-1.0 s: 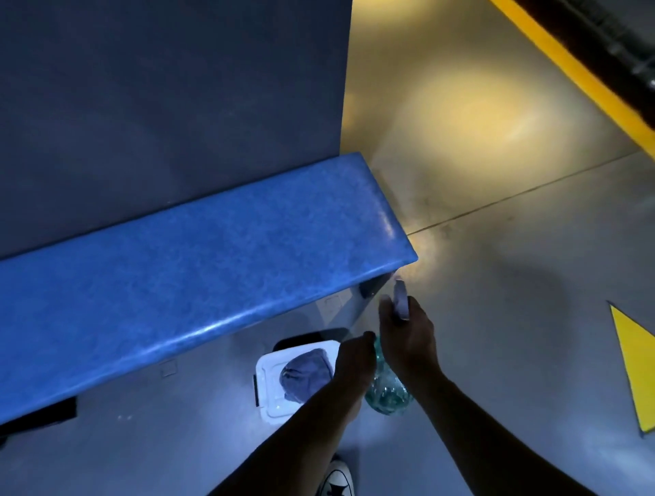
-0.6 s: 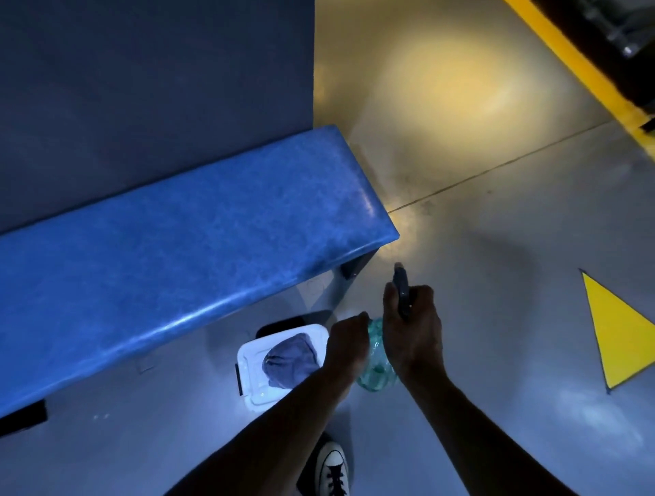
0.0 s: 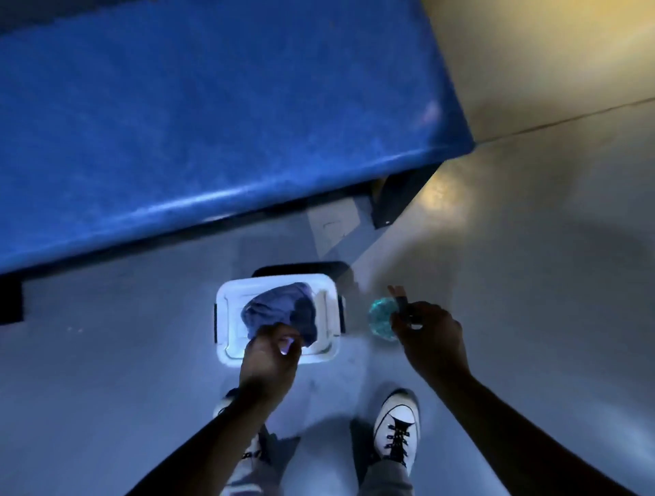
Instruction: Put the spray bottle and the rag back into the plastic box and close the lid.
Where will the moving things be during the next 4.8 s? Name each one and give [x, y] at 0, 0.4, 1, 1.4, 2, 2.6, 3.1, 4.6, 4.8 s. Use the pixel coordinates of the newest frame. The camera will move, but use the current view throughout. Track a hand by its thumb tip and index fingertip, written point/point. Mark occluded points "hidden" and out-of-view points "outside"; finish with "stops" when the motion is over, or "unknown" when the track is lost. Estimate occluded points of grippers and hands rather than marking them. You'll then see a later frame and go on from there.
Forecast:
green spray bottle: [389, 317] [372, 320] [372, 320] [372, 320] [372, 320] [372, 320] [372, 320] [378, 330] [374, 342]
blue rag: [280, 311] [288, 311] [280, 371] [295, 383] [293, 385] [293, 385] [293, 385] [310, 386] [316, 402]
white plastic box lid: [278, 319] [278, 319] [278, 319] [278, 319] [278, 320] [291, 360] [390, 398] [395, 385] [395, 385]
left hand: [299, 344]/[302, 340] [296, 334]/[274, 301] [266, 389]/[267, 375] [292, 397]/[282, 384] [227, 328]/[225, 317] [230, 361]/[231, 346] [337, 407]/[339, 399] [300, 389]/[306, 372] [298, 410]/[307, 387]
right hand: [396, 317]/[397, 319] [377, 323]/[380, 325] [341, 333]/[339, 330] [332, 328]/[339, 311] [325, 324]/[330, 319] [345, 359]/[349, 355] [442, 404]/[443, 403] [363, 348]/[383, 315] [358, 364]/[383, 334]

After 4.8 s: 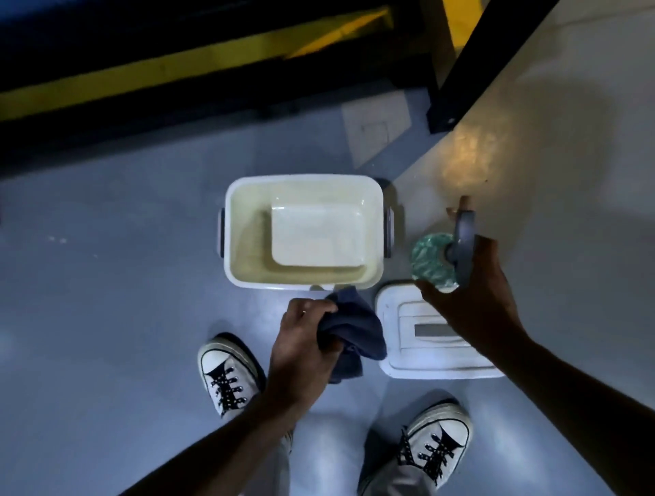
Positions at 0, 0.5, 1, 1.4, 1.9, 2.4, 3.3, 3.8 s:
green spray bottle: [442, 256] [326, 221] [311, 231] [321, 235] [321, 235] [321, 235] hidden hidden
blue rag: [350, 332] [278, 234] [301, 259] [284, 254] [284, 254] [284, 254] hidden hidden
white plastic box lid: [442, 330] [442, 330] [442, 330] [442, 330] [441, 327] [462, 333] [300, 236] [305, 234]
left hand: [328, 338]/[342, 310] [268, 217]/[261, 217] [293, 244]/[288, 242] [313, 254]/[315, 252] [395, 322]/[377, 322] [409, 327]/[393, 321] [228, 244]/[228, 237] [238, 247]/[236, 236]
right hand: [417, 284]/[455, 246] [336, 255]/[350, 197] [332, 247]/[328, 211] [383, 239]/[390, 228] [489, 324]/[506, 319] [534, 328]/[545, 327] [370, 232]/[383, 217] [373, 234]/[377, 231]

